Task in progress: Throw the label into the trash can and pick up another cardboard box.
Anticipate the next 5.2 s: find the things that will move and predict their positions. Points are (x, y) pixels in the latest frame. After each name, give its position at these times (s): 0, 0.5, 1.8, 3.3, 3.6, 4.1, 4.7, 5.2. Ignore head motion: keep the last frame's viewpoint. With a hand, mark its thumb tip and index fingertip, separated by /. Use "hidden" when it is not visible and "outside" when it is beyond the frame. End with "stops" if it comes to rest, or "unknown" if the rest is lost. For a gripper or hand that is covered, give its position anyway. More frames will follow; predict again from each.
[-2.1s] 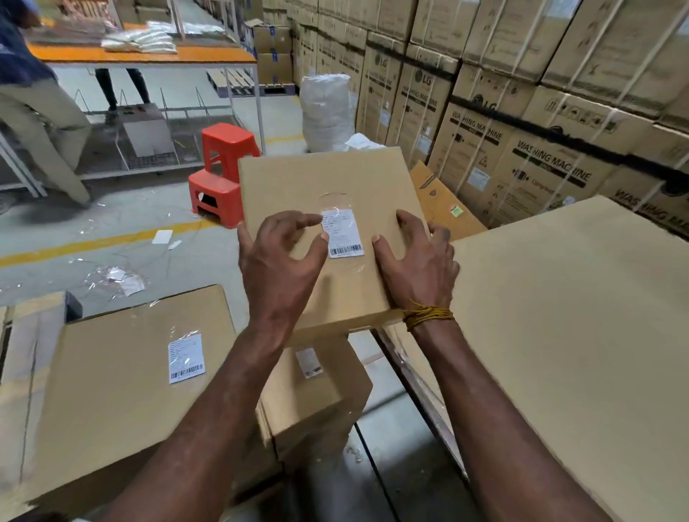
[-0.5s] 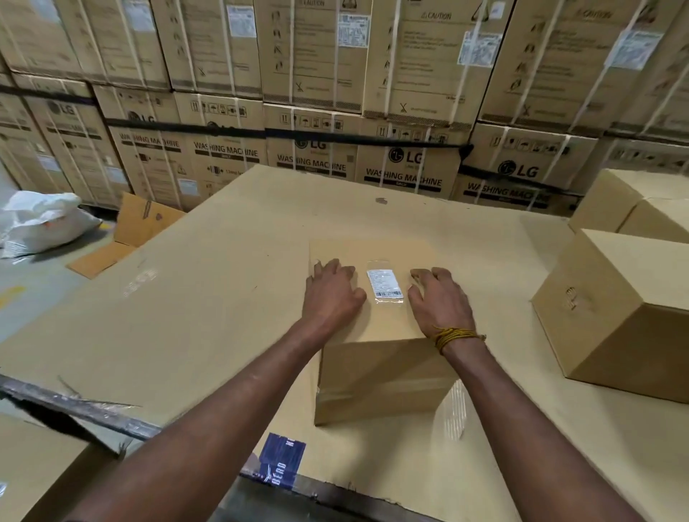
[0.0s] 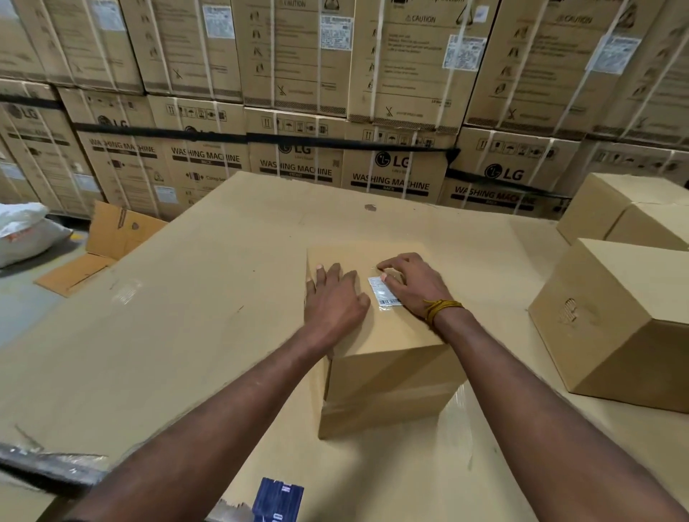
left hand: (360, 292)/(352, 268) (354, 263)/(358, 262) stops

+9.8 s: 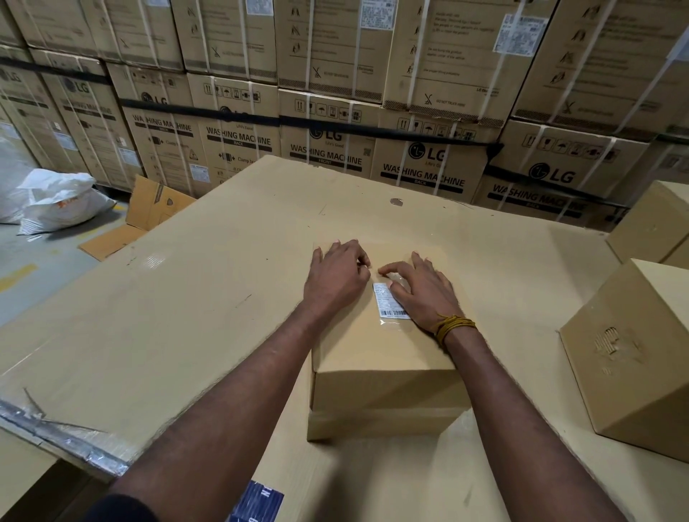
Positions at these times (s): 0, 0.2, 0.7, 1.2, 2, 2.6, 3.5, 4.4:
white and blue barcode label: (390, 300) (390, 300) (390, 300) (392, 300) (392, 301) (392, 300) (395, 295) (374, 257)
left hand: (358, 265)/(364, 264) (358, 266)/(364, 265) (357, 266)/(365, 265) (359, 266)/(367, 259) (360, 267)/(367, 256) (360, 266)/(368, 257) (361, 266)/(368, 255) (372, 257)/(364, 262)
right hand: (393, 281)/(381, 269) (392, 281)/(392, 260) (399, 280)/(395, 271) (400, 276)/(399, 273) (405, 275)/(397, 274) (404, 270)/(400, 270) (396, 280)/(415, 237) (386, 283)/(399, 261)

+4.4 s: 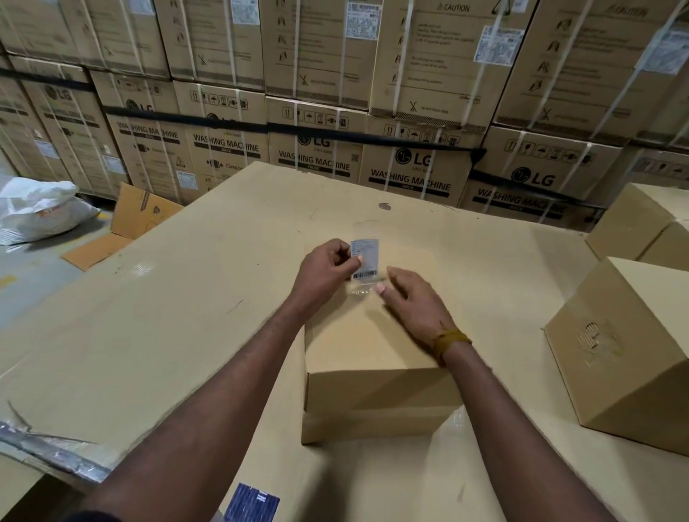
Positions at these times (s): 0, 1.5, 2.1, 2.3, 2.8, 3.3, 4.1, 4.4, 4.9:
white and blue barcode label: (365, 259) (356, 255) (353, 248) stops
left hand: (363, 259)/(356, 264) (353, 251)/(364, 243) stops
right hand: (377, 284)/(390, 263) (352, 310)/(370, 280) (347, 294)/(366, 270) (342, 334)/(362, 297) (347, 333)/(366, 297) (348, 331)/(366, 296) (347, 303)/(365, 277) (356, 350)/(366, 310) (364, 344)/(377, 305)

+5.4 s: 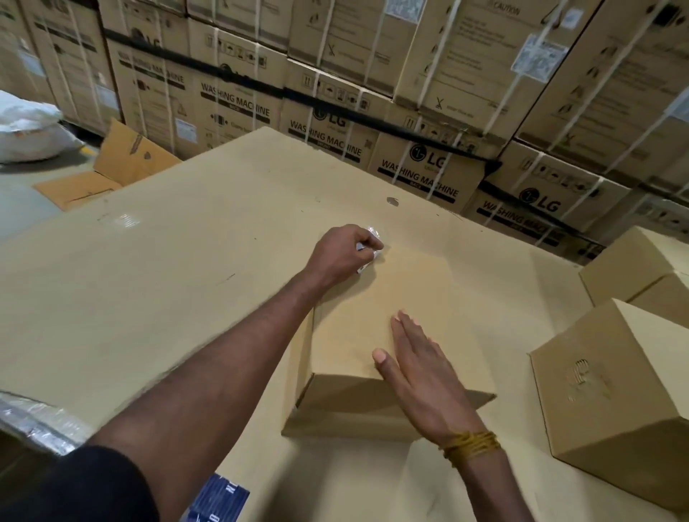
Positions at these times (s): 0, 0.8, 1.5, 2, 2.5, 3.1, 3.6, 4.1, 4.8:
right hand: (378, 352)/(394, 311) (359, 291)/(383, 267) (348, 351)/(371, 309) (347, 345)/(370, 304) (359, 328)/(382, 293) (346, 340)/(359, 298) (349, 333)/(351, 294) (357, 327)/(363, 291) (425, 328)/(442, 311)

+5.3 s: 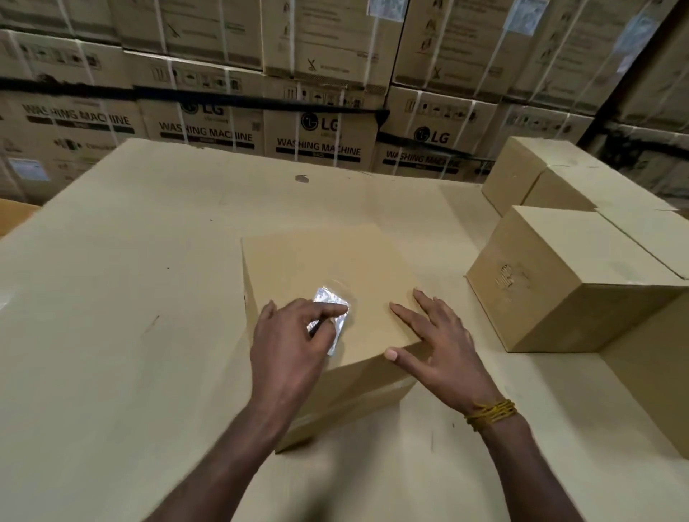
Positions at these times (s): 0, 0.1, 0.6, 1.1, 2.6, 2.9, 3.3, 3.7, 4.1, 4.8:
brown cardboard box: (339, 328) (351, 315) (422, 237) (460, 199) (564, 201) (564, 201) hidden hidden hidden hidden
white and blue barcode label: (328, 317) (337, 303) (392, 210) (435, 180) (587, 326) (605, 501) outside outside outside outside
left hand: (327, 318)/(346, 309) (336, 301)/(353, 295) (404, 212)/(408, 207) (445, 177)/(448, 173) (612, 341)/(618, 326) outside/(627, 516) outside outside outside outside
right hand: (390, 350)/(393, 301) (397, 333)/(401, 289) (440, 233)/(444, 216) (469, 193)/(475, 184) (614, 342)/(620, 335) outside/(634, 518) outside outside outside outside

